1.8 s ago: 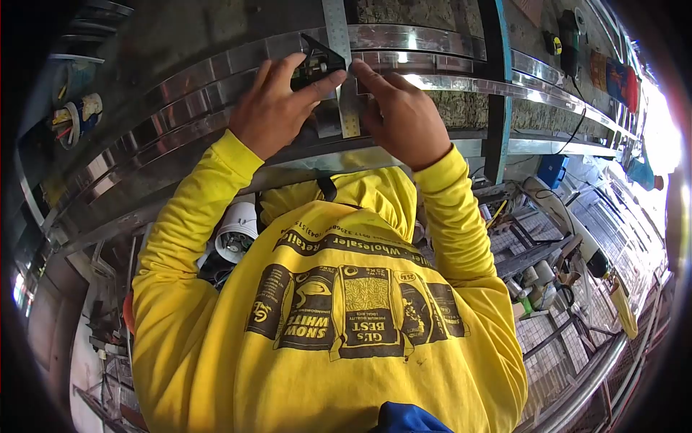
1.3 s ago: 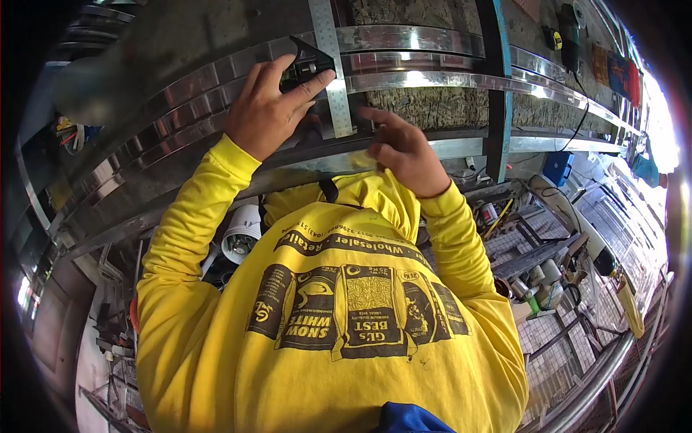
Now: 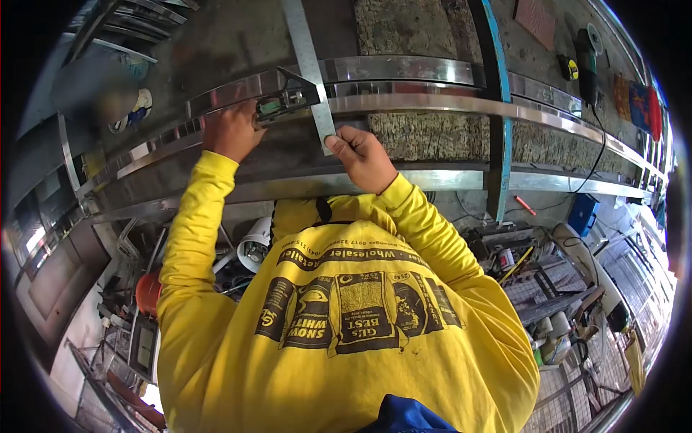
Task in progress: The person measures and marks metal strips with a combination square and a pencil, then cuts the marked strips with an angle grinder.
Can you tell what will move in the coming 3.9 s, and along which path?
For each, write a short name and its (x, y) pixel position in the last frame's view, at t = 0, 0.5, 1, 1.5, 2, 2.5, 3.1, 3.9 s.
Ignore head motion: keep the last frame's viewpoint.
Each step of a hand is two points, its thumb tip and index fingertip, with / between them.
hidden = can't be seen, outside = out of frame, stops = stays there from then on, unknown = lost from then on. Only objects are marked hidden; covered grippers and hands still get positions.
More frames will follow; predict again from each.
combination square with black head: (310, 91) (321, 81) (324, 87) stops
small marking pencil: hidden hidden hidden hidden (403, 157) (384, 131) (351, 109) (341, 107)
left hand: (261, 127)/(257, 92) (288, 121)/(264, 80) (303, 120)/(325, 94) (302, 115)/(325, 97) stops
right hand: (329, 142)/(330, 152) (328, 129)/(330, 141) (346, 136)/(352, 152) (409, 153)/(402, 141) (393, 162)/(395, 153) (380, 135)/(384, 125) (349, 114)/(353, 108) (337, 120)/(345, 108)

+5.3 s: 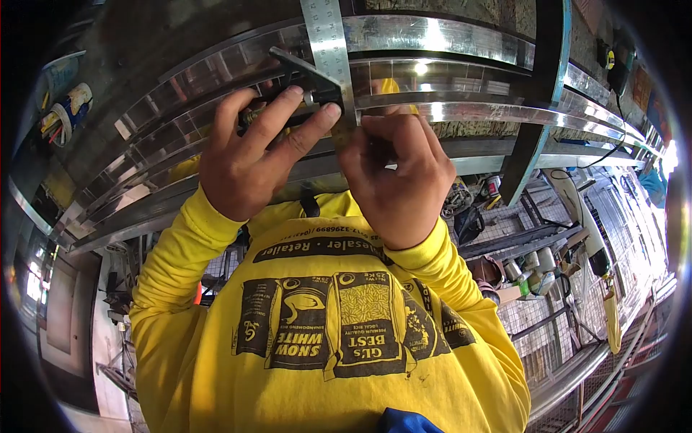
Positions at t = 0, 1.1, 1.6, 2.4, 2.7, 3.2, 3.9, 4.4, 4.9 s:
small marking pencil: hidden hidden hidden (315, 170) (316, 175) (313, 166) (388, 132) (369, 112) (360, 116)
long shiny metal strip: (400, 107) (400, 107) (400, 107) (400, 107) (407, 103) (415, 102) stops
left hand: (287, 135)/(326, 114) (294, 136)/(323, 113) (291, 134)/(323, 114) (258, 147)/(230, 107) (258, 163)/(210, 137) (264, 136)/(258, 83) (270, 122)/(330, 103) (269, 123)/(331, 103) (275, 123)/(330, 104)
right hand: (355, 136)/(368, 127) (382, 161)/(362, 99) (374, 180)/(360, 151) (327, 178)/(322, 168) (331, 186)/(327, 174) (329, 174)/(323, 165) (391, 150)/(400, 132) (378, 135)/(380, 114) (361, 136)/(373, 117)

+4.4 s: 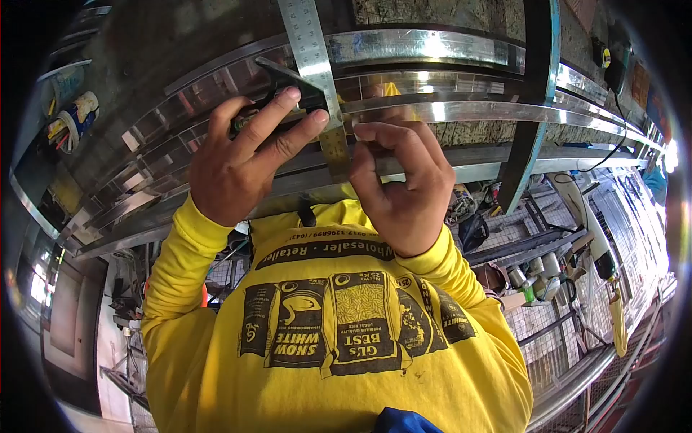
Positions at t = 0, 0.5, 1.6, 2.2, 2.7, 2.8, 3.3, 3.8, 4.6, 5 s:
combination square with black head: (314, 93) (314, 93) (314, 92) (316, 92) (316, 92) (314, 94) (312, 92) (307, 91) (295, 84) (303, 83)
small marking pencil: (356, 128) (348, 132) hidden hidden hidden (363, 161) (374, 175) hidden hidden hidden
left hand: (266, 139)/(321, 120) (271, 139)/(320, 121) (279, 140)/(317, 118) (279, 138)/(317, 118) (278, 135)/(319, 116) (278, 139)/(319, 120) (276, 139)/(317, 119) (279, 139)/(313, 118) (276, 138)/(277, 90) (276, 131)/(313, 110)
right hand: (365, 149)/(366, 129) (350, 150)/(359, 132) (339, 129)/(346, 117) (337, 129)/(347, 122) (358, 172)/(358, 156) (369, 167)/(358, 131) (378, 186)/(375, 162) (336, 152)/(340, 161) (320, 149)/(329, 161) (404, 153)/(409, 151)

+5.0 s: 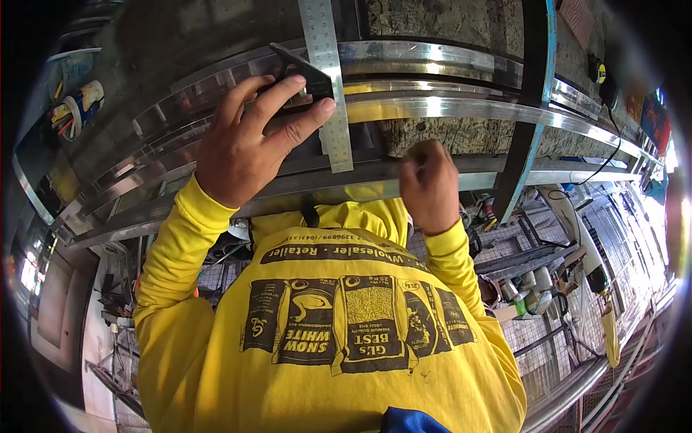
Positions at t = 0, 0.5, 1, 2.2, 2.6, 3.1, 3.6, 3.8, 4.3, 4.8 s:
small marking pencil: hidden (413, 145) hidden (372, 138) (362, 122) (358, 116) hidden hidden hidden hidden
right hand: (407, 156)/(412, 155) (422, 154)/(417, 133) (413, 158)/(410, 140) (368, 151)/(380, 138) (366, 140)/(376, 125) (355, 140)/(363, 126) (351, 120)/(360, 111) (353, 127)/(362, 116) (352, 122)/(361, 117) (360, 161)/(365, 149)

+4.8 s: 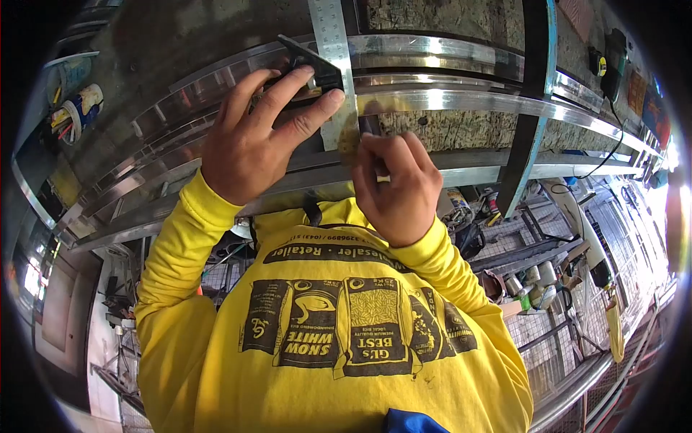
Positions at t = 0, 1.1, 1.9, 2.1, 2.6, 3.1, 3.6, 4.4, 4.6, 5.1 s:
combination square with black head: (331, 73) (281, 82) (565, 332) (604, 272) (572, 20) (569, 15) stops
green angle grinder: (614, 65) (614, 65) (614, 65) (614, 65) (614, 65) (608, 36) hidden (514, 268) (525, 250) (508, 208)
left hand: (290, 119)/(334, 96) (249, 77)/(242, 64) (517, 251)/(526, 248) (490, 237)/(514, 234) (444, 149)/(441, 134) (501, 198)/(496, 188) (569, 234)/(574, 212) (440, 337)/(460, 305) (454, 310)/(467, 281) (398, 247)/(378, 207)
right hand: (363, 156)/(368, 143) (493, 136)/(469, 143) (604, 186)/(582, 185) (617, 149)/(605, 138) outside (598, 44)/(606, 46) (656, 197)/(660, 193) (525, 294)/(516, 260) (549, 292)/(534, 259) (562, 232)/(508, 194)

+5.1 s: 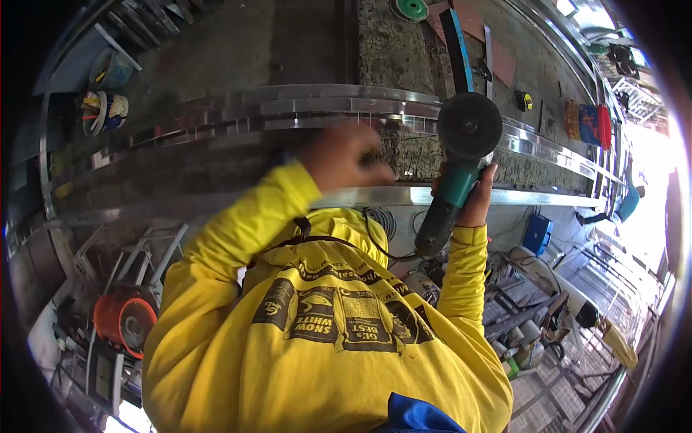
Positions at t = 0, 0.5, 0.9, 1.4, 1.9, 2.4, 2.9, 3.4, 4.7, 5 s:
long shiny metal strip: (373, 121) (348, 124) stops
green angle grinder: (458, 173) (405, 178) (397, 177) (398, 180) (400, 179) (400, 179) (400, 177) stops
left hand: (387, 180)/(373, 150) (293, 121)/(286, 105) (288, 119)/(288, 106) stops
right hand: (497, 166)/(452, 154) (428, 145)/(402, 152) (413, 147)/(394, 155) (412, 148)/(395, 157) (412, 151)/(397, 158) (410, 150)/(396, 156) (410, 149)/(397, 156) (409, 146)/(394, 155) (408, 143)/(394, 147) (407, 141)/(394, 146)

